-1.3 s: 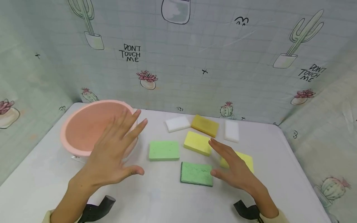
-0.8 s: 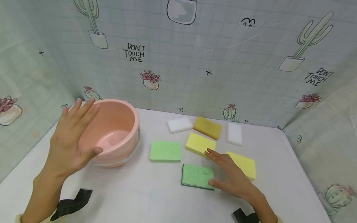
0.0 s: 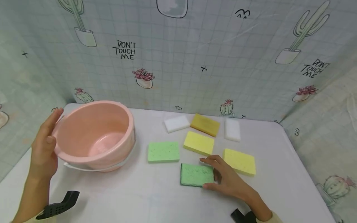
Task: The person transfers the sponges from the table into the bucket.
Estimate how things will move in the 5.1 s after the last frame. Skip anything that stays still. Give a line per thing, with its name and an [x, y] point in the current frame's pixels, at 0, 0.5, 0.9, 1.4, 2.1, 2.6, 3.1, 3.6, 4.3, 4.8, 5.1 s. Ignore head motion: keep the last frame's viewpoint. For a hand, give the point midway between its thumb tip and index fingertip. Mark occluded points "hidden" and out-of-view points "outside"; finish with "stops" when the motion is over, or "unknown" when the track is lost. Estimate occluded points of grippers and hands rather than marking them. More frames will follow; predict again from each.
pink plastic bucket: [95, 135] [93, 135] [97, 136] [102, 139] stops
green sponge with dark scouring pad: [197, 175] [196, 176] [196, 176] [197, 176] [195, 171] [189, 160] [175, 147] [152, 133] [112, 132] [101, 141] [100, 143]
left hand: [60, 123] [62, 126] [68, 127] [71, 130] [71, 129] stops
right hand: [201, 174] [200, 179] [200, 178] [202, 179] [201, 174] [196, 162] [182, 149] [160, 134] [121, 131] [108, 137] [107, 140]

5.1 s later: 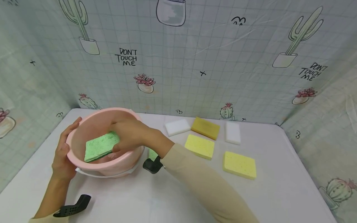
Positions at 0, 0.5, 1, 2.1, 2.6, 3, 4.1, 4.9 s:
green sponge with dark scouring pad: [103, 146] [102, 147] [116, 154] stops
light green sponge: [153, 155] [153, 155] [153, 155] [153, 155] [153, 155] [153, 155] [167, 155] [167, 155]
right hand: [109, 143] [108, 144] [107, 138] [154, 135] [166, 144] [171, 152] [173, 157] [174, 156]

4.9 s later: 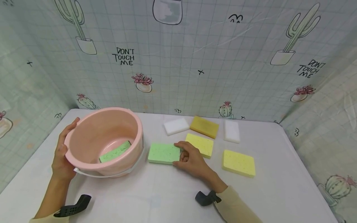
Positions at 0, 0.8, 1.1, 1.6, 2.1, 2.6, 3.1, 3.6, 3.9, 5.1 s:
light green sponge: [164, 154] [167, 132] [161, 128] [136, 127] [112, 132] [105, 139] [103, 145] [103, 145] [114, 152] [114, 152]
right hand: [173, 155] [179, 136] [174, 130] [150, 127] [126, 129] [115, 133] [112, 137] [107, 137] [111, 134] [154, 132]

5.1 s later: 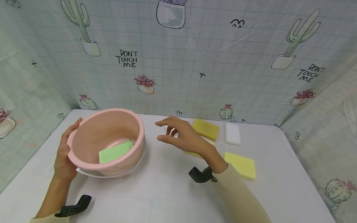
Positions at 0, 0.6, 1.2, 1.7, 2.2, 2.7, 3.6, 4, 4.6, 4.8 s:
yellow sponge: [199, 151] [199, 151] [199, 151] [199, 151] [199, 147] [200, 147] [199, 147] [200, 145] [190, 134] [183, 131]
right hand: [156, 133] [188, 138] [206, 146] [206, 148] [206, 150] [206, 150] [207, 150] [207, 149] [199, 137] [193, 134]

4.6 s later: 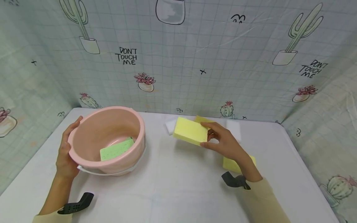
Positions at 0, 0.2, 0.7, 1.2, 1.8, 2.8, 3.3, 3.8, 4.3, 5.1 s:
yellow sponge: [190, 132] [183, 128] [157, 121] [126, 126] [107, 135] [105, 144] [115, 151] stops
right hand: [200, 135] [193, 132] [169, 124] [140, 126] [119, 131] [114, 135] [117, 129] [123, 130] [142, 132] [190, 140]

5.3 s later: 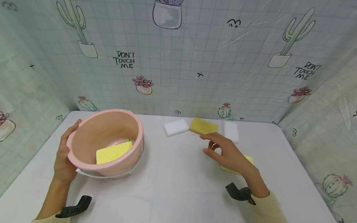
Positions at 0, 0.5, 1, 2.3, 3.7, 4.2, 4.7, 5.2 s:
yellow sponge: [240, 165] [240, 165] [240, 165] [239, 163] [227, 152] [219, 145] [209, 139] [195, 134]
right hand: [201, 146] [227, 155] [247, 164] [248, 167] [237, 152] [229, 144] [218, 139] [205, 133]

